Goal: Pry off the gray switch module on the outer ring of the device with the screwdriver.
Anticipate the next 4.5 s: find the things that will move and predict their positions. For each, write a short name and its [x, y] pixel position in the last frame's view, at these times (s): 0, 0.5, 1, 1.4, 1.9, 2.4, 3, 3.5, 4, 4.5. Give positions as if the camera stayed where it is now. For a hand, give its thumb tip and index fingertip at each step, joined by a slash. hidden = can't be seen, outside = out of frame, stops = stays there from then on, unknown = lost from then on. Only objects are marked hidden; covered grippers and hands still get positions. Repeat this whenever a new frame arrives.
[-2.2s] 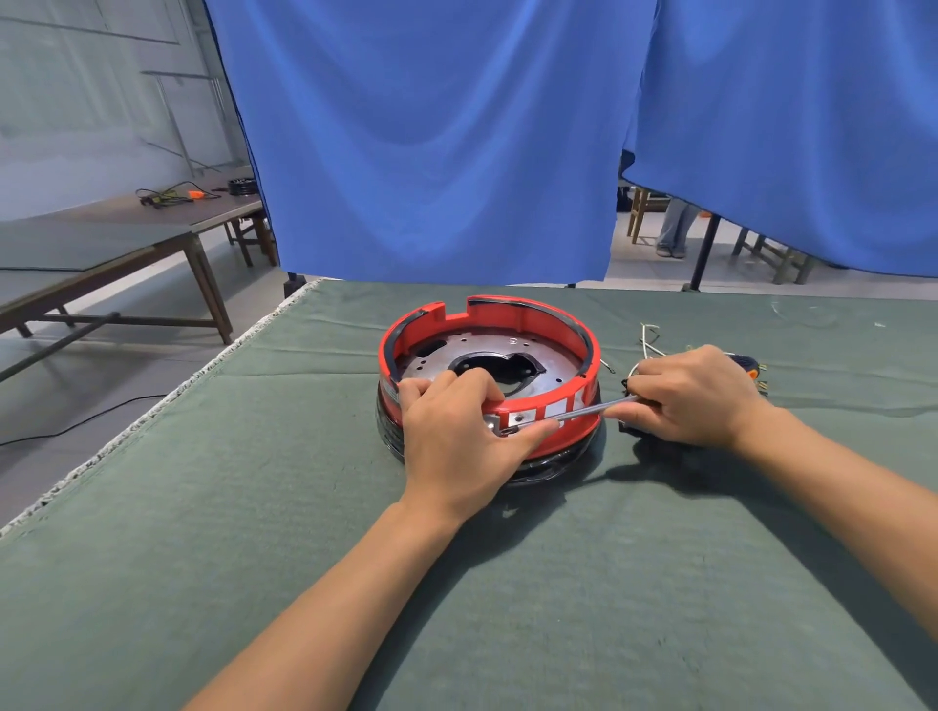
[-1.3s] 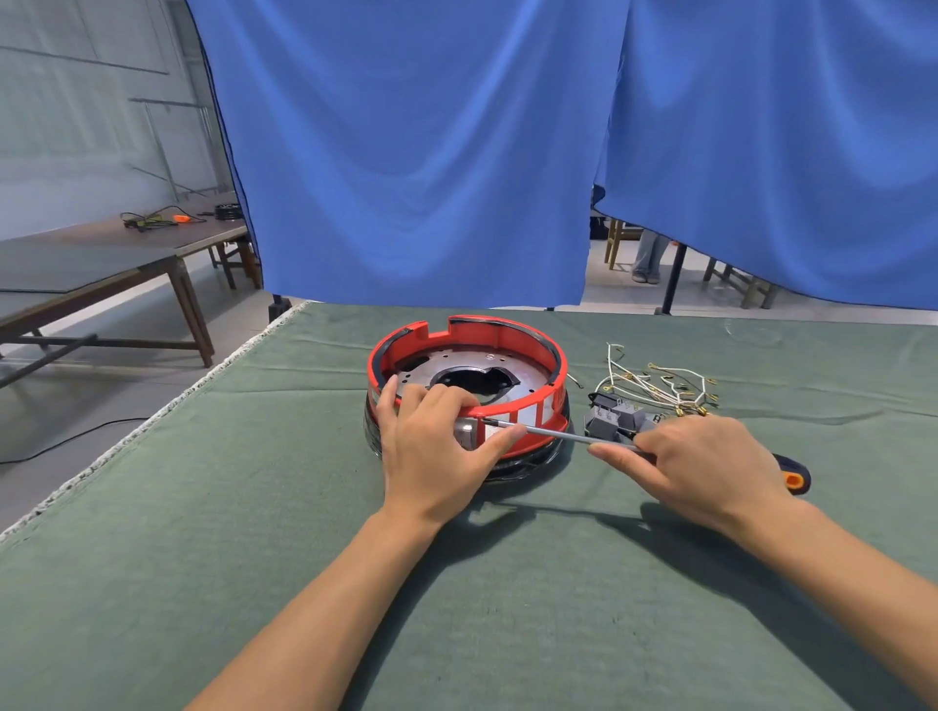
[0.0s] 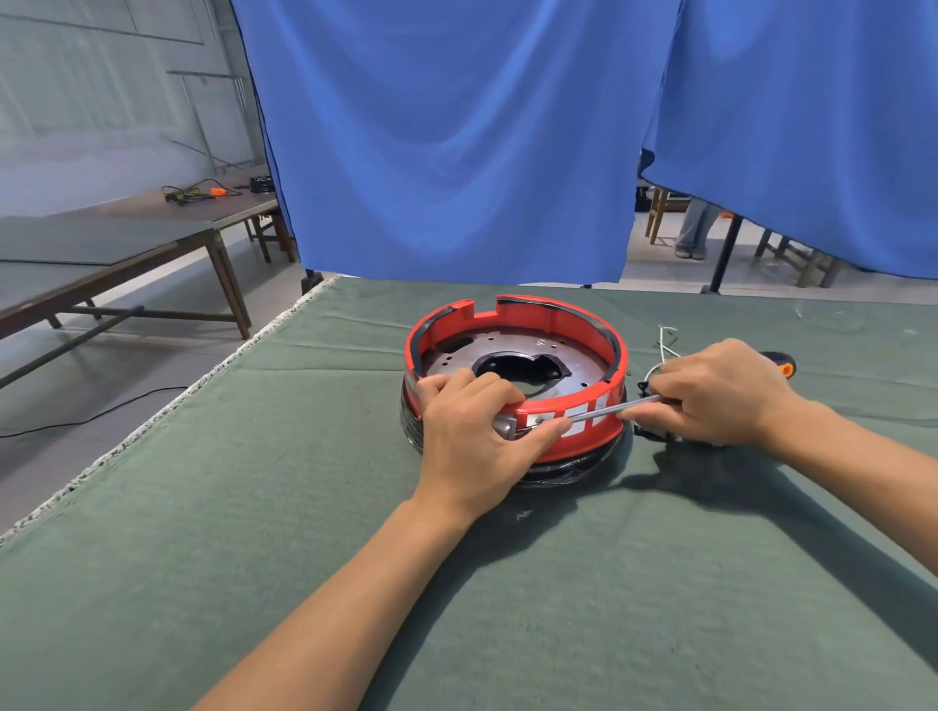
round red and black device base with metal plate: [516, 384] [516, 384] [516, 384] [516, 384] [516, 384] [516, 384] [518, 381] [518, 378] [525, 303] [520, 337]
screwdriver with black and orange handle: [654, 399] [690, 406] [706, 471] [669, 423] [675, 450] [698, 462] [760, 442] [740, 446] [738, 394] [676, 389]
gray switch module: [504, 427] [504, 436] [509, 445] [493, 431] [623, 475] [654, 458] [739, 443] [717, 436] stops
left hand: [566, 417]/[521, 417] [563, 436]/[529, 393] [550, 430]/[524, 399] [525, 381]/[508, 410] [609, 473]/[602, 429] [629, 473]/[632, 417] [563, 438]/[546, 403] [566, 421]/[539, 406] [459, 261]/[474, 327] [401, 349]/[423, 349]
right hand: [618, 396]/[688, 405] [643, 411]/[729, 419] [657, 484]/[728, 491] [653, 420]/[715, 489] [598, 438]/[616, 463] [614, 449]/[632, 465] [712, 441]/[738, 465] [690, 435]/[718, 439] [681, 381]/[706, 420] [629, 376]/[635, 399]

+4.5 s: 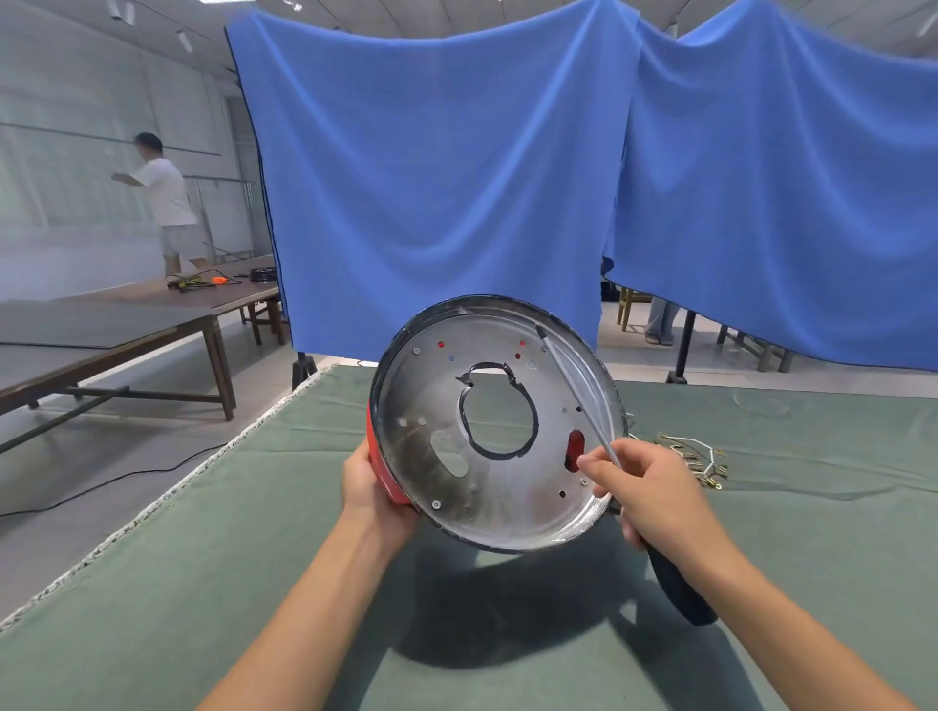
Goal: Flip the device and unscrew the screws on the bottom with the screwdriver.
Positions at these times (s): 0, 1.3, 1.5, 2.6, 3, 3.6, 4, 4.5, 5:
round red and black device base with metal plate: [495, 422] [493, 414] [485, 405] [443, 389] [439, 389] [440, 390] [441, 391] [443, 392] [452, 395]
screwdriver with black and orange handle: [619, 465] [636, 467] [630, 459] [596, 525] [594, 531] [595, 535] [599, 534] [597, 538] [598, 550]
left hand: [396, 432]/[416, 432] [412, 449]/[397, 414] [403, 446]/[380, 412] [368, 434]/[342, 409] [366, 439]/[340, 413] [366, 441]/[338, 417] [369, 441]/[343, 414] [372, 441]/[345, 414] [384, 442]/[356, 411]
right hand: [582, 455]/[587, 473] [603, 469]/[604, 470] [586, 499]/[604, 484] [596, 530]/[600, 527] [592, 530]/[603, 536] [592, 534]/[603, 542] [594, 534]/[613, 551] [592, 538]/[621, 566] [591, 545]/[615, 582]

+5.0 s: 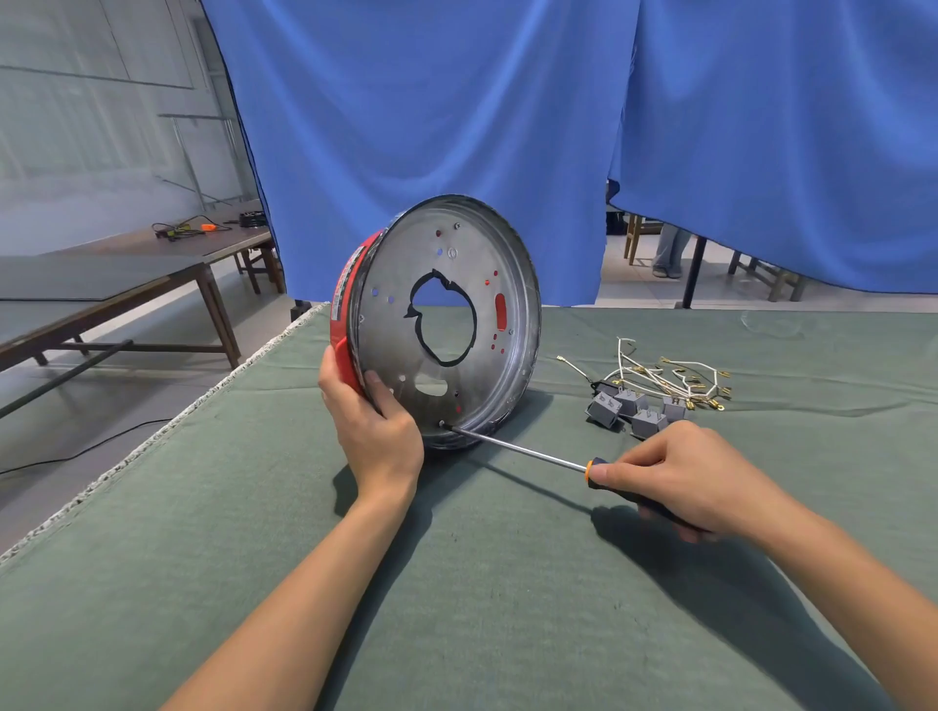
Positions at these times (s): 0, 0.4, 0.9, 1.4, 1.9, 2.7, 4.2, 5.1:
round red and black device base with metal plate: [438, 321] [445, 323] [483, 322] [456, 332] [439, 314] [437, 314] [460, 312] [462, 312]
screwdriver with black and orange handle: [591, 471] [591, 471] [606, 444] [584, 440] [605, 458] [600, 462] [585, 481] [596, 467]
left hand: [367, 371]/[335, 342] [375, 376]/[342, 346] [416, 385]/[387, 364] [445, 401]/[380, 373] [410, 400]/[358, 359] [410, 401]/[354, 357] [429, 401]/[369, 335] [431, 409]/[374, 334]
right hand: [584, 466]/[607, 501] [592, 462]/[605, 510] [600, 441]/[627, 477] [583, 437]/[599, 461] [608, 461]/[611, 464] [597, 462]/[601, 474] [573, 475]/[606, 515] [567, 466]/[622, 461]

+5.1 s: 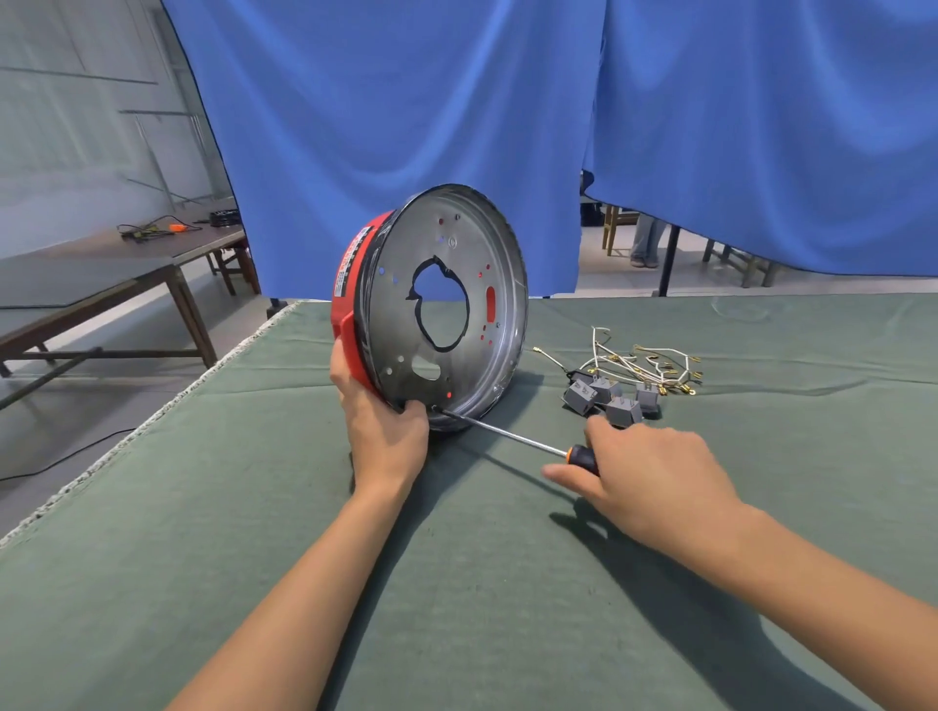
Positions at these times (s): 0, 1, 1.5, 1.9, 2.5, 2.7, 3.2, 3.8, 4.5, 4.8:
screwdriver with black and orange handle: [570, 456] [572, 449] [569, 450] [570, 448] [564, 463] [558, 463] [558, 472] [582, 460] [573, 468] [573, 469]
left hand: [406, 406]/[344, 332] [404, 409]/[343, 331] [404, 408]/[344, 333] [402, 407]/[344, 333] [402, 406]/[340, 337] [398, 406]/[338, 337] [396, 409]/[336, 337] [394, 405]/[331, 333] [385, 390]/[320, 342] [390, 391]/[330, 332]
right hand: [542, 456]/[596, 448] [544, 443]/[600, 452] [541, 451]/[590, 444] [549, 451]/[588, 429] [535, 455]/[589, 458] [544, 455]/[579, 456] [542, 465]/[564, 469] [583, 464]/[604, 464] [568, 479]/[589, 471] [567, 477]/[586, 471]

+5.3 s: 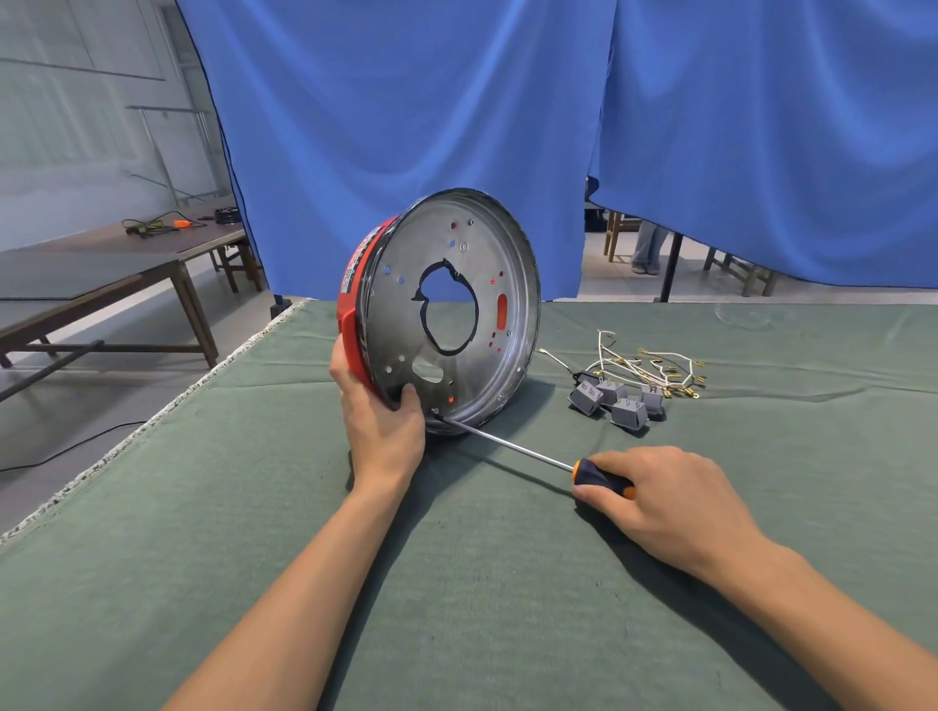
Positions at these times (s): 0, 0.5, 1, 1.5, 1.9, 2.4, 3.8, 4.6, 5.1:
round red and black device base with metal plate: [443, 311] [444, 311] [444, 309] [444, 308] [443, 308] [443, 308] [429, 308] [466, 320] [450, 318]
screwdriver with black and orange handle: [576, 471] [580, 469] [574, 463] [574, 467] [578, 469] [575, 472] [597, 452] [506, 399] [531, 408]
left hand: [404, 388]/[348, 329] [404, 389]/[350, 330] [404, 388]/[351, 330] [407, 387]/[351, 329] [407, 386]/[349, 329] [405, 386]/[349, 331] [398, 384]/[337, 338] [432, 395]/[376, 356] [422, 391]/[365, 360]
right hand: [571, 477]/[587, 473] [576, 475]/[599, 475] [563, 454]/[580, 514] [561, 457]/[608, 478] [555, 469]/[604, 453] [589, 527]/[618, 497] [583, 458]/[611, 459] [472, 413]/[495, 435] [514, 425]/[525, 432]

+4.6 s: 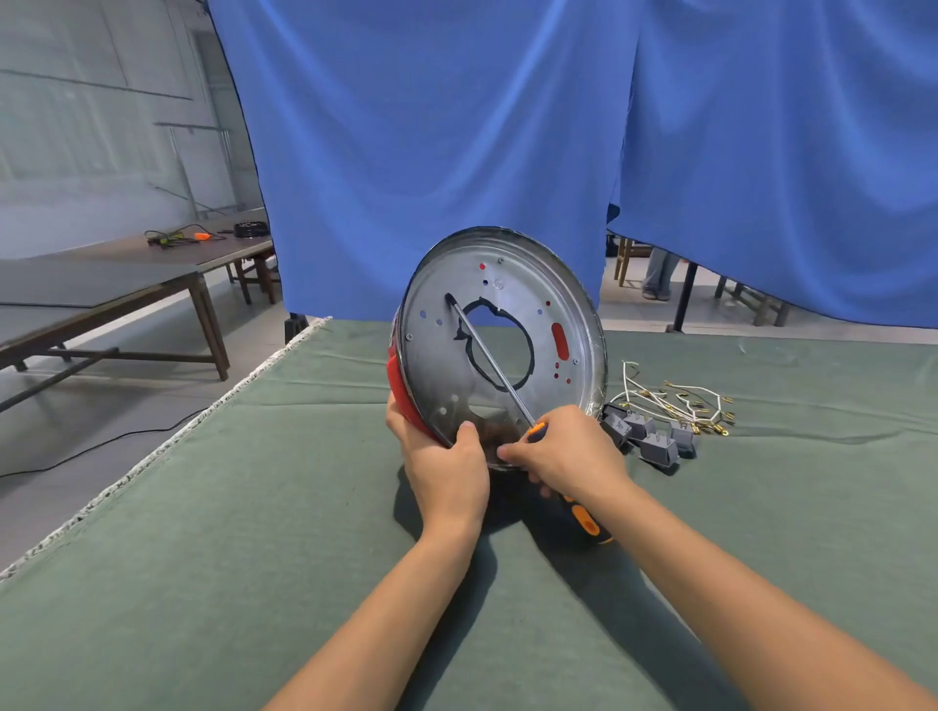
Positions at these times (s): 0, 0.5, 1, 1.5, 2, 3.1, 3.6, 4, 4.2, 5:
round red and black device base with metal plate: [498, 349] [482, 346] [412, 344] [386, 341] [351, 346] [485, 355] [466, 354] [475, 352] [484, 340] [480, 342]
screwdriver with black and orange handle: [536, 430] [562, 441] [580, 424] [526, 423] [557, 416] [614, 458] [588, 446] [556, 436] [549, 431] [577, 435]
left hand: [461, 423]/[407, 381] [451, 418]/[394, 384] [414, 417]/[367, 410] [398, 411]/[365, 411] [357, 400]/[345, 412] [382, 366]/[385, 347] [417, 336]/[368, 328] [377, 303]/[367, 323] [374, 329]/[410, 336] [408, 371]/[382, 362]
right hand: [501, 443]/[524, 467] [545, 457]/[556, 466] [557, 452]/[560, 451] [500, 446]/[512, 446] [531, 420]/[540, 438] [600, 453]/[634, 475] [567, 468]/[571, 416] [538, 454]/[545, 447] [529, 443]/[539, 449] [554, 442]/[571, 452]

